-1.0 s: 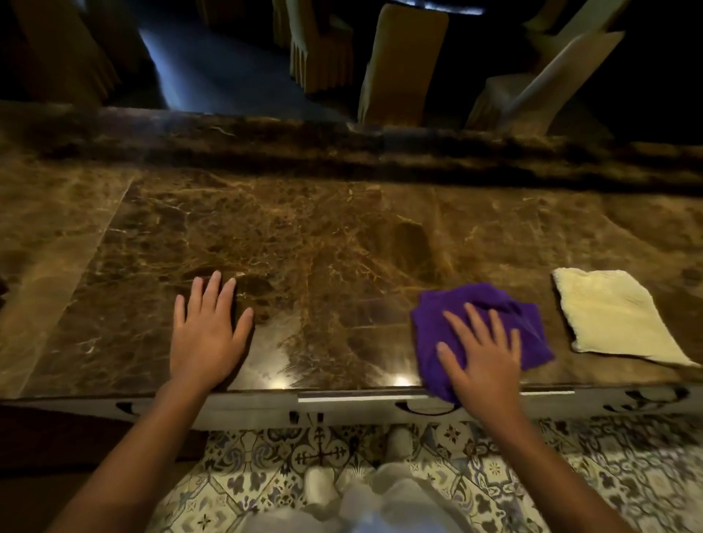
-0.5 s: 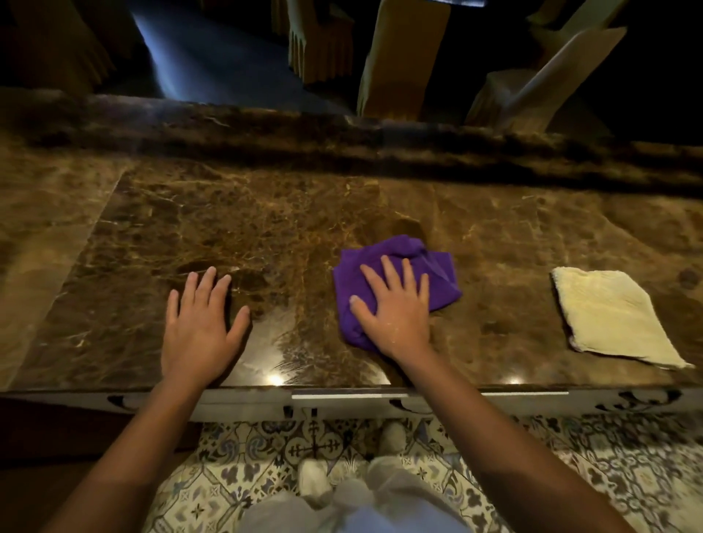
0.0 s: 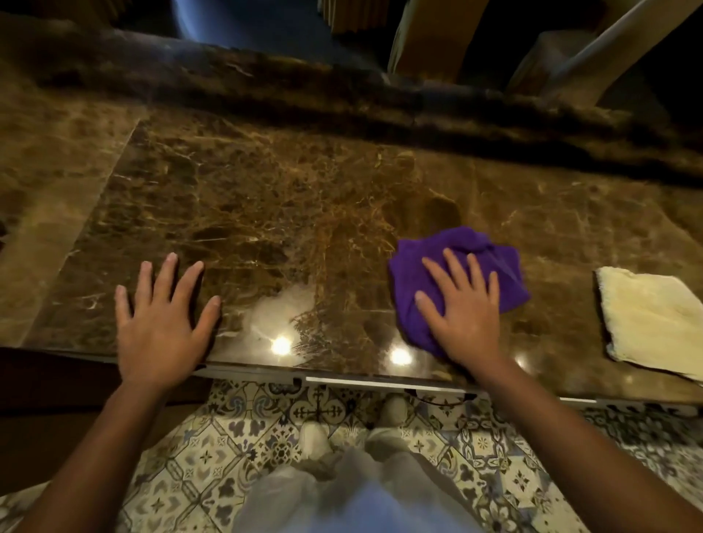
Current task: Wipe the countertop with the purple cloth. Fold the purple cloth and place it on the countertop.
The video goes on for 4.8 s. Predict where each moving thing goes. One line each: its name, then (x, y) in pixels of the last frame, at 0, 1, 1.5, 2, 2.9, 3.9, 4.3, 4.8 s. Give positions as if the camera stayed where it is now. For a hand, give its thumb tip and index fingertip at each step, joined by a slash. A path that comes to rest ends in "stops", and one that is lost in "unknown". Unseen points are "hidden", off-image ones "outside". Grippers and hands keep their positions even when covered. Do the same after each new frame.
purple cloth: (456, 285) (412, 285) (332, 178) (328, 301) (244, 271) (407, 245) (377, 329) (531, 430)
left hand: (214, 298)/(194, 265) (212, 296)/(192, 261) (212, 296)/(192, 262) (146, 290)/(129, 262) (144, 293)/(127, 262) (178, 279)/(161, 252) (209, 293)/(208, 274) (510, 423)/(495, 375)
right hand: (419, 295)/(428, 265) (379, 305)/(384, 270) (293, 190)/(306, 164) (300, 332)/(300, 295) (194, 315)/(207, 271) (353, 280)/(373, 234) (360, 377)/(353, 333) (579, 425)/(522, 381)

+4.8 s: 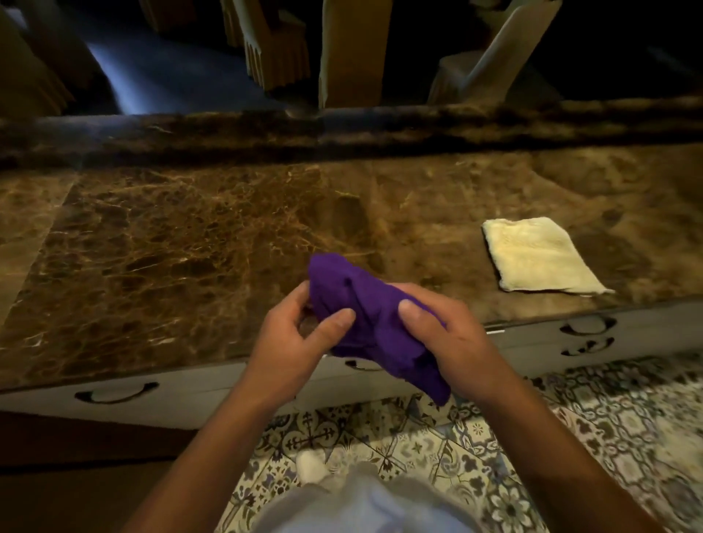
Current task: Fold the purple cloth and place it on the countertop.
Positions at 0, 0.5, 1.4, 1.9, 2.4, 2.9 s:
purple cloth: (375, 320) (633, 394) outside (693, 257) (647, 246) (631, 255)
left hand: (354, 316)/(349, 291) (600, 351)/(601, 338) outside (699, 234)/(680, 238) (634, 223)/(621, 237) (608, 234)/(596, 248)
right hand: (395, 301)/(366, 289) (656, 416)/(672, 377) outside outside/(701, 247) (663, 236)/(657, 236) (650, 229)/(652, 241)

